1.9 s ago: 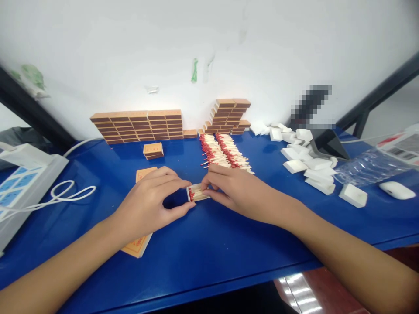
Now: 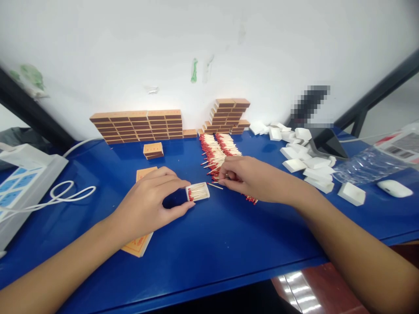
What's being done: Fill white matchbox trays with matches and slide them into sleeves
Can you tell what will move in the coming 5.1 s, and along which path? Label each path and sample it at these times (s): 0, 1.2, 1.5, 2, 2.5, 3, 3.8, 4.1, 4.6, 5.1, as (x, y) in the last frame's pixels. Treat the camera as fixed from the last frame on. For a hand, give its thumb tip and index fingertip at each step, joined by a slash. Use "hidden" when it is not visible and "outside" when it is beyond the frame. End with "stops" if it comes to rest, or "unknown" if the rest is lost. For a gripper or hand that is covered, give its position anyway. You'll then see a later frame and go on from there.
small bunch of red-tipped matches: (215, 186) (214, 185) (215, 188) (202, 190) hidden hidden hidden hidden hidden hidden
right hand: (221, 181)/(226, 185) (215, 184)/(220, 186) (214, 187)/(220, 190) (206, 187)/(211, 190) (224, 175)/(229, 178) (230, 186)/(239, 189) (228, 178)/(224, 182) (228, 176)/(229, 178) (228, 178)/(231, 184) (224, 178)/(229, 184)

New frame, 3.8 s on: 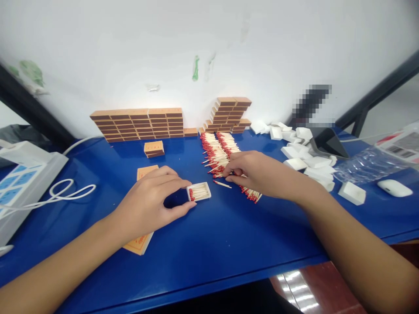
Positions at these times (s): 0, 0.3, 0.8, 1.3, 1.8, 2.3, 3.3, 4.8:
small bunch of red-tipped matches: (222, 184) (222, 184) (222, 184) (222, 184) (220, 186) (218, 186) (202, 191) hidden
right hand: (229, 177)/(225, 181) (229, 176)/(230, 177) (229, 178)/(232, 183) (226, 178)/(230, 184) (223, 185)/(229, 187) (220, 186)/(225, 187) (207, 189)/(207, 190) (216, 181)/(219, 185)

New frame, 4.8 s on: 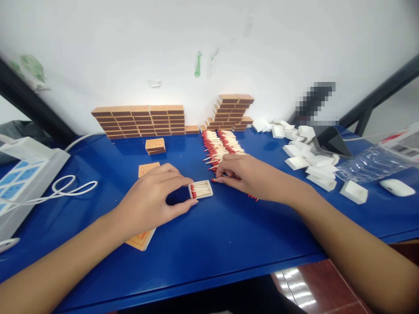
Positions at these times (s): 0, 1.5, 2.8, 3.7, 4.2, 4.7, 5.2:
small bunch of red-tipped matches: hidden (221, 180) (224, 180) (220, 180) (202, 188) hidden hidden
right hand: (217, 178)/(220, 182) (224, 181)/(227, 182) (230, 171)/(233, 177) (224, 178)/(227, 183) (207, 186)/(207, 187) (230, 172)/(228, 174) (229, 175)/(225, 178)

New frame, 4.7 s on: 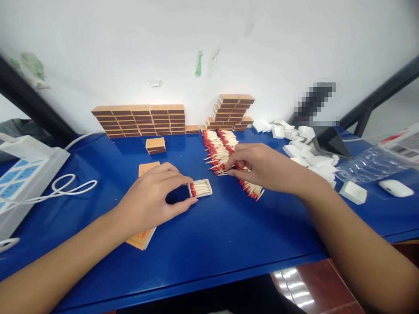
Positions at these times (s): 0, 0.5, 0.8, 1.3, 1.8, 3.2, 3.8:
small bunch of red-tipped matches: hidden (224, 175) (221, 178) (221, 178) (219, 179) (201, 192) (202, 190)
left hand: (195, 196)/(194, 182) (195, 197)/(194, 182) (194, 197)/(195, 183) (194, 197)/(195, 183) (195, 197)/(194, 182) (197, 200)/(197, 186) (198, 201)/(197, 190)
right hand: (231, 172)/(228, 174) (230, 175)/(225, 178) (225, 175)/(223, 179) (227, 176)/(222, 177) (224, 176)/(225, 180) (208, 188)/(207, 190) (201, 192)/(204, 194)

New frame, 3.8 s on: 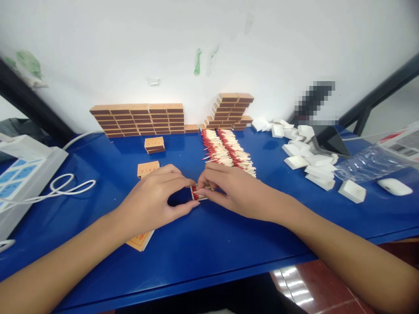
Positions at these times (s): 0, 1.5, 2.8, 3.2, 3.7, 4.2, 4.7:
small bunch of red-tipped matches: hidden hidden (227, 174) (223, 176) (219, 177) stops
right hand: (200, 192)/(203, 193) (204, 191)/(208, 191) (235, 171)/(230, 174) (227, 174)/(226, 179) (221, 175)/(223, 179) (233, 166)/(231, 170) (230, 165)/(229, 170)

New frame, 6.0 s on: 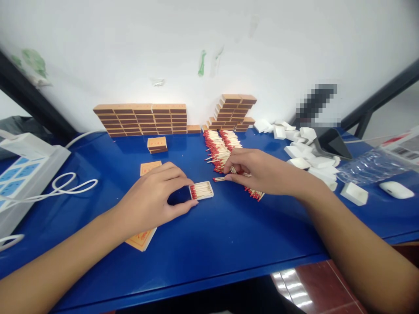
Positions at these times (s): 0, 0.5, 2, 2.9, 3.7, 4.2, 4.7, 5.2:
red-tipped match: hidden hidden hidden (232, 180) (232, 180) (231, 183) (230, 186) (223, 185)
right hand: (228, 177)/(229, 178) (222, 176)/(224, 180) (240, 165)/(233, 168) (232, 168)/(232, 173) (236, 173)/(236, 176) (238, 181)/(238, 183) (233, 181)/(230, 185) (228, 186)/(232, 187)

